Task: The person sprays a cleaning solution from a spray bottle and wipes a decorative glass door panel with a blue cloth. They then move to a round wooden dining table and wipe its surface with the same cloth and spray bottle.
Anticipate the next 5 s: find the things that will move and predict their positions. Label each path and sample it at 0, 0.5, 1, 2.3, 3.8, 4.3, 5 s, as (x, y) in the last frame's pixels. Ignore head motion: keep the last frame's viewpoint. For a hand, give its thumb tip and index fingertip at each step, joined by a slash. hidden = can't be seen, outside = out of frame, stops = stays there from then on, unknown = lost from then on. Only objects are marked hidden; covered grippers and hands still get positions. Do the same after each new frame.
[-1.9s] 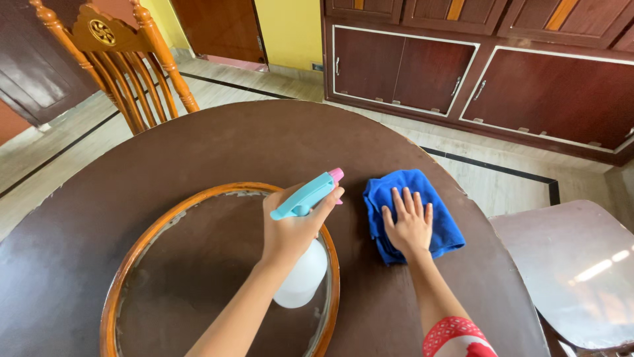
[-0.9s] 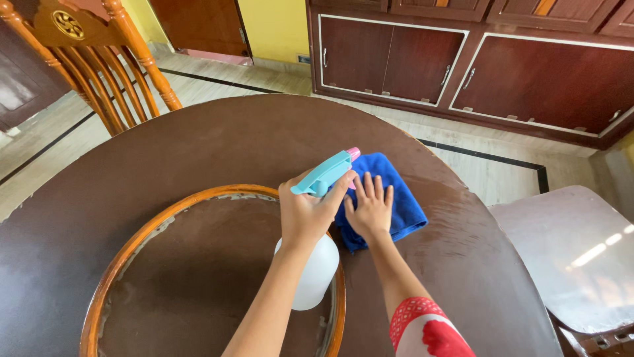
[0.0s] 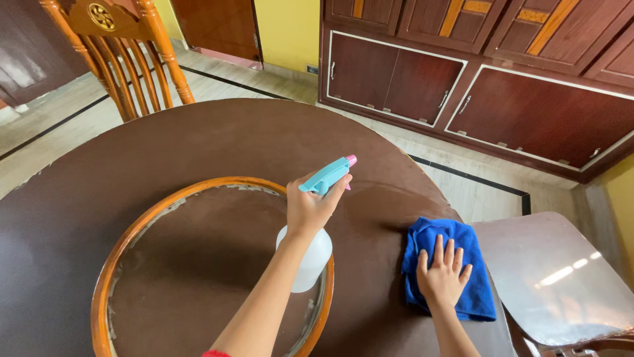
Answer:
white spray bottle with teal and pink nozzle: (311, 229) (313, 244) (245, 288) outside (52, 310) (45, 326) (45, 312)
blue cloth: (446, 268) (393, 294) (374, 329) (300, 325) (224, 237) (190, 285) (294, 235)
round wooden-rimmed lazy Susan: (213, 278) (213, 278) (213, 278) (221, 288) (248, 271) (234, 277) (254, 268)
left hand: (349, 177)/(347, 171) (353, 196)/(351, 194) (277, 225)/(280, 228) (44, 321)/(52, 320) (101, 262)/(108, 251) (100, 266)/(105, 253) (94, 259)/(101, 244)
right hand: (423, 253)/(442, 236) (364, 286)/(380, 259) (341, 325)/(358, 295) (300, 305)/(319, 286) (191, 237)/(216, 211) (153, 301)/(167, 262) (260, 222)/(288, 204)

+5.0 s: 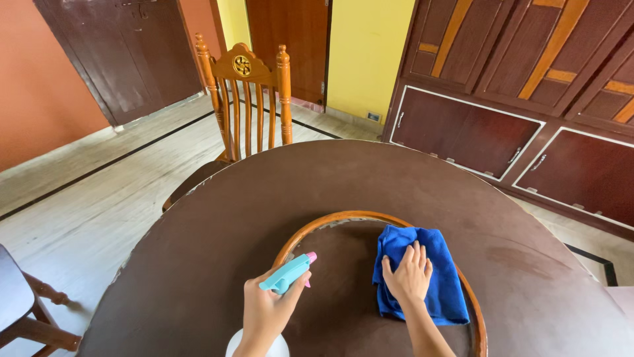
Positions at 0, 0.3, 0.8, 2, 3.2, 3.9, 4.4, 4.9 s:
white spray bottle with teal and pink nozzle: (268, 317) (269, 311) (257, 319) (277, 345) (264, 331) (256, 344) (256, 352) (259, 354)
blue cloth: (420, 275) (381, 251) (337, 293) (454, 333) (352, 282) (431, 306) (337, 344) outside
round wooden-rimmed lazy Susan: (374, 302) (376, 297) (373, 301) (373, 318) (373, 305) (374, 314) (372, 326) (369, 329)
left hand: (306, 274)/(306, 261) (307, 277)/(307, 266) (294, 272)/(293, 264) (338, 295)/(329, 297) (307, 289)/(305, 281) (302, 290)/(303, 278) (305, 293)/(304, 285) (319, 300)/(321, 281)
right hand: (384, 257)/(412, 243) (349, 237)/(379, 222) (297, 295)/(312, 261) (425, 315)/(441, 292) (318, 280)/(333, 250) (395, 291)/(412, 267) (298, 342)/(310, 305) (382, 342)/(407, 317)

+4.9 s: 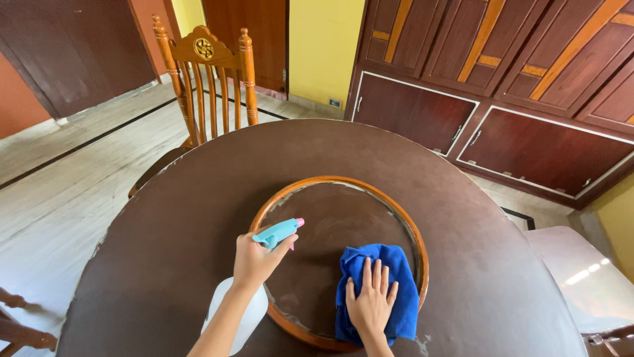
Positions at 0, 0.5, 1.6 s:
white spray bottle with teal and pink nozzle: (249, 283) (282, 291) (378, 211)
blue cloth: (377, 294) (427, 255) (410, 205)
round wooden-rimmed lazy Susan: (338, 261) (348, 259) (378, 215)
left hand: (296, 237)/(296, 222) (325, 251)/(320, 250) (394, 183)/(390, 178)
right hand: (350, 281)/(369, 258) (422, 245)/(431, 225) (387, 208)/(380, 194)

